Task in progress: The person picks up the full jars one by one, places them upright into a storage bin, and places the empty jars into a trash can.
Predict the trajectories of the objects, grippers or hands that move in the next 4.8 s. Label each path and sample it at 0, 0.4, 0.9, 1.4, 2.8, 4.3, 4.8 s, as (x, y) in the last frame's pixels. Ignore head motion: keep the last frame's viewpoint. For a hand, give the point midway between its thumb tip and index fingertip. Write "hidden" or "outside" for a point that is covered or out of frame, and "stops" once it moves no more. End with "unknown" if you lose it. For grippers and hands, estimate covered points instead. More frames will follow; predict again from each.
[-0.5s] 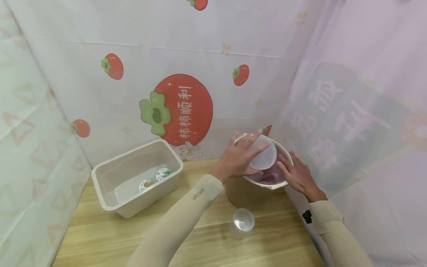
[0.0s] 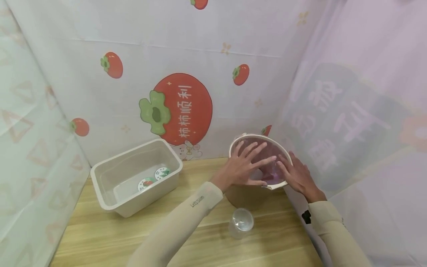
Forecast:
wide translucent empty plastic jar: (258, 161) (256, 167) (253, 174) stops
small clear empty plastic jar: (242, 222) (242, 222) (242, 222) (242, 222) (242, 221) (205, 166) (221, 145)
left hand: (271, 173) (262, 185) (251, 206) (243, 219) (245, 227) (207, 168) (224, 147)

